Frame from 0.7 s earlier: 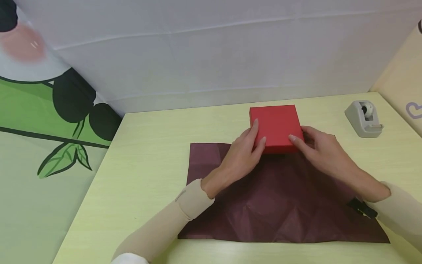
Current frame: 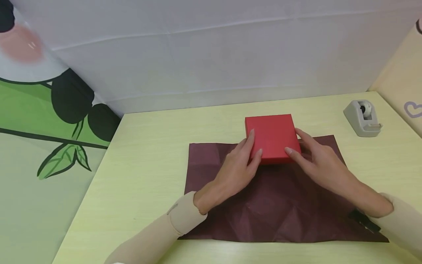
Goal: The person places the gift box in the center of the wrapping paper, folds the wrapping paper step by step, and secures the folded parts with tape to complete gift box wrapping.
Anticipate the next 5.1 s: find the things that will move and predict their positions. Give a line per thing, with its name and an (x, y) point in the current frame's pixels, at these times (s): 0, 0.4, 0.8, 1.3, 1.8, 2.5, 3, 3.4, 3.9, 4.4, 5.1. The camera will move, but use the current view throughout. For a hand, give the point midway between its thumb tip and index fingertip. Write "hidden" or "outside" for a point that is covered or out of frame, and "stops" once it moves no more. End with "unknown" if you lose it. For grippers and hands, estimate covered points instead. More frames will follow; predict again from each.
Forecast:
red gift box: (272, 138) (271, 145) (269, 152) (269, 160) (269, 169) (269, 175) stops
left hand: (252, 142) (250, 149) (249, 155) (248, 163) (249, 171) (248, 178) stops
right hand: (284, 140) (282, 148) (280, 154) (280, 164) (281, 173) (279, 179) stops

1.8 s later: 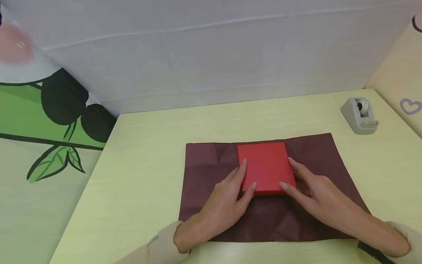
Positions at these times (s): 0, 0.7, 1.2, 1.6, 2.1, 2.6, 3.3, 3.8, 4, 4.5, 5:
left hand: (245, 171) (244, 178) (245, 179) (246, 180) (246, 180) (246, 180) (246, 181) (250, 185) stops
right hand: (278, 173) (276, 179) (275, 179) (275, 181) (274, 179) (276, 178) (278, 179) (287, 177) (291, 177) (305, 173) (319, 168)

